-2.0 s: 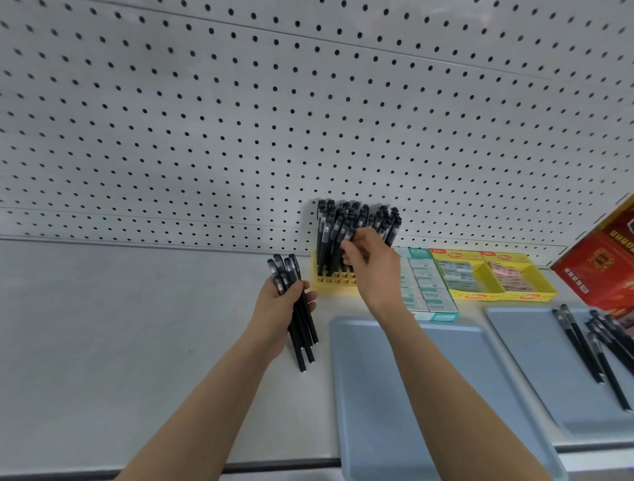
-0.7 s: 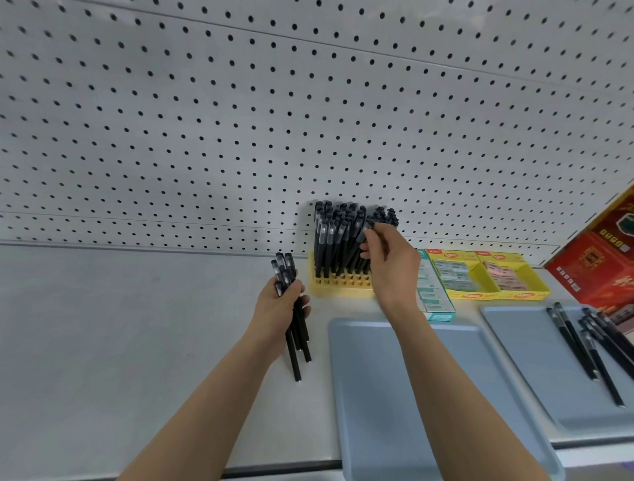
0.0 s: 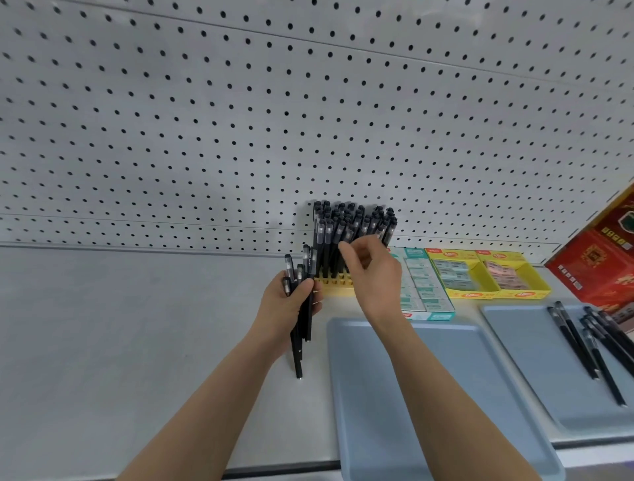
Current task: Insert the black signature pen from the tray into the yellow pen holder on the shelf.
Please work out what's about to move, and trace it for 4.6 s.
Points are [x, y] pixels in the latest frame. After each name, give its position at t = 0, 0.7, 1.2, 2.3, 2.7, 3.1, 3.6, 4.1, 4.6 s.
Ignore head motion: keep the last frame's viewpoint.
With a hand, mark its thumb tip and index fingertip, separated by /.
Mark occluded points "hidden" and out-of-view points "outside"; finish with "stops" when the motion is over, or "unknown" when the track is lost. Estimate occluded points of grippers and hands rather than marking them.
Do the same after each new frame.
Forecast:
bunch of black pens: [300, 307] [292, 309] [297, 311] [302, 313] [307, 306] [312, 313] [309, 312] [312, 309] [316, 319]
left hand: [309, 280]/[313, 280] [301, 275]/[305, 277] [305, 279]/[313, 276] [301, 296]/[309, 277] [315, 279]/[320, 279] [327, 277]/[338, 276] [309, 289]/[311, 278] [318, 280]/[326, 275] [329, 282]/[338, 284]
right hand: [343, 244]/[348, 249] [379, 226]/[380, 228] [357, 238]/[364, 235] [378, 231]/[374, 232] [365, 240]/[378, 232] [337, 256]/[336, 262] [396, 227]/[391, 229] [376, 239]/[375, 239] [338, 259]/[338, 265]

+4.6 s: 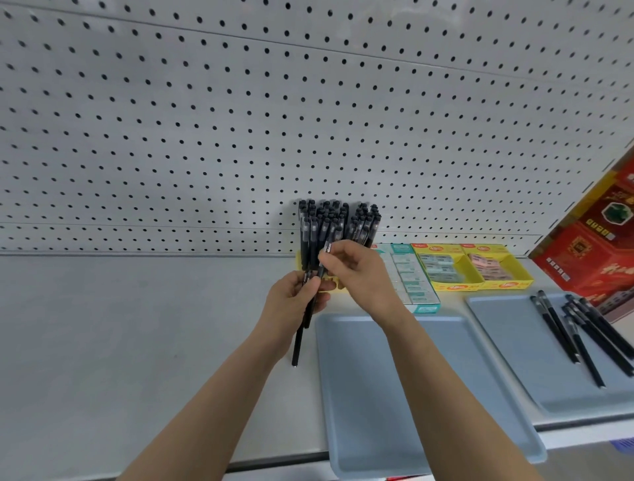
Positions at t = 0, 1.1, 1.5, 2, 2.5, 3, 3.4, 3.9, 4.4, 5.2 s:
bunch of black pens: [584, 332] [584, 332] [584, 332] [584, 332] [584, 332] [584, 332] [584, 332] [584, 332] [535, 336] [530, 301]
black signature pen: hidden [310, 305] [322, 284] [371, 263] [373, 251] [375, 252] hidden hidden hidden hidden
black signature pen: hidden hidden hidden hidden hidden hidden hidden hidden [568, 335] [573, 299]
left hand: [315, 278]/[324, 280] [308, 265]/[316, 261] [309, 251]/[318, 243] [329, 264]/[337, 254] [314, 303]/[326, 279] [318, 300]/[328, 283] [440, 300]/[448, 288] [562, 338]/[539, 314] [565, 344]/[517, 301] [544, 307]/[540, 298]
right hand: [322, 255]/[323, 262] [369, 235]/[366, 243] [341, 256]/[343, 260] [369, 252]/[366, 255] [371, 256]/[369, 259] [398, 260]/[395, 249] [555, 302]/[554, 288] [577, 326]/[571, 319] [570, 332]/[554, 311] [567, 296]/[574, 301]

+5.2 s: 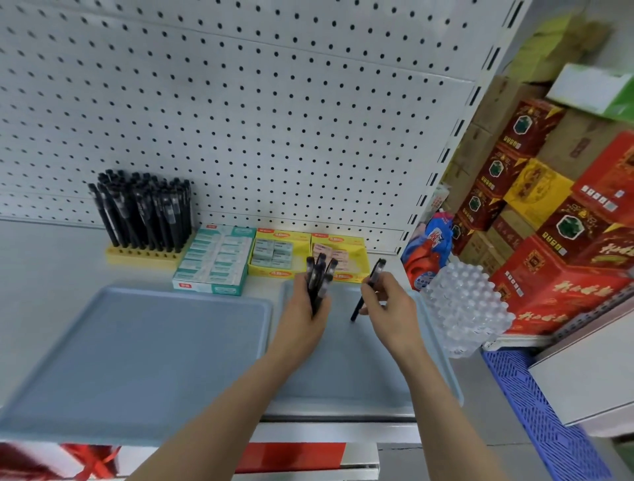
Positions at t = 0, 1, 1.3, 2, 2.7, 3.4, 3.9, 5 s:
bunch of black pens: [317, 288] [78, 253] [6, 256] [3, 256] [15, 259] [22, 258] [24, 266] [32, 263]
black signature pen: [368, 291] [176, 231] [105, 221] hidden hidden hidden hidden hidden
black signature pen: hidden hidden hidden hidden hidden [55, 256] [113, 220] hidden
left hand: [327, 295]/[321, 285] [107, 253]/[103, 262] [31, 252]/[48, 257] [27, 258]/[37, 256] [37, 260]/[50, 254] [48, 257]/[56, 253] [51, 261]/[61, 251] [59, 258]/[69, 252]
right hand: [363, 287]/[368, 292] [181, 226]/[181, 227] [110, 215]/[110, 218] [83, 214]/[100, 226] [104, 210]/[110, 210] [65, 225]/[78, 235] [124, 203]/[127, 203] [71, 229]/[78, 237]

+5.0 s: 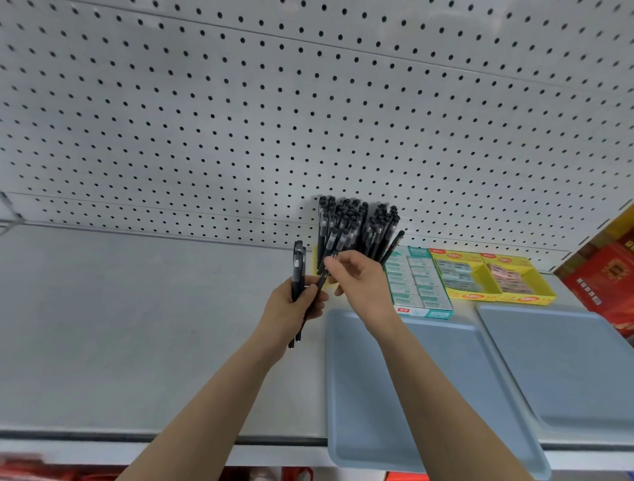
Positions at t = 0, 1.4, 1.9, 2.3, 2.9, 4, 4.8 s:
bunch of black pens: [298, 293] [300, 302] [298, 303] [295, 305] [308, 299] [304, 300] hidden
black signature pen: hidden [318, 282] [376, 261] [368, 255] hidden hidden hidden
left hand: [311, 287]/[321, 281] [317, 290]/[315, 287] [303, 291]/[316, 287] [299, 288]/[307, 286] [317, 283]/[327, 282] [310, 281]/[324, 275] [359, 275]/[370, 274]
right hand: [329, 260]/[329, 266] [331, 267]/[330, 274] [391, 242]/[389, 250] [375, 241]/[375, 245] [361, 250]/[365, 251] [387, 237]/[385, 238] [370, 257]/[366, 266]

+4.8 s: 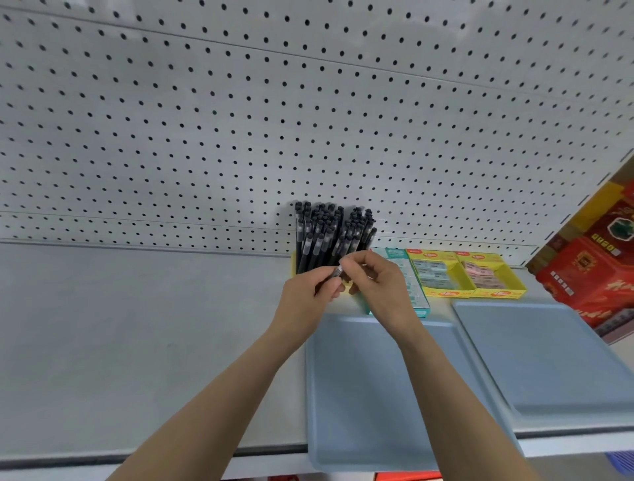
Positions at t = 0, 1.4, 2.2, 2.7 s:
left hand: [335, 279]/[345, 277] [309, 263]/[312, 235] [310, 264]/[312, 235] [322, 254]/[322, 218]
right hand: [345, 260]/[342, 269] [366, 229]/[374, 236] [358, 239]/[366, 245] [358, 238]/[371, 218]

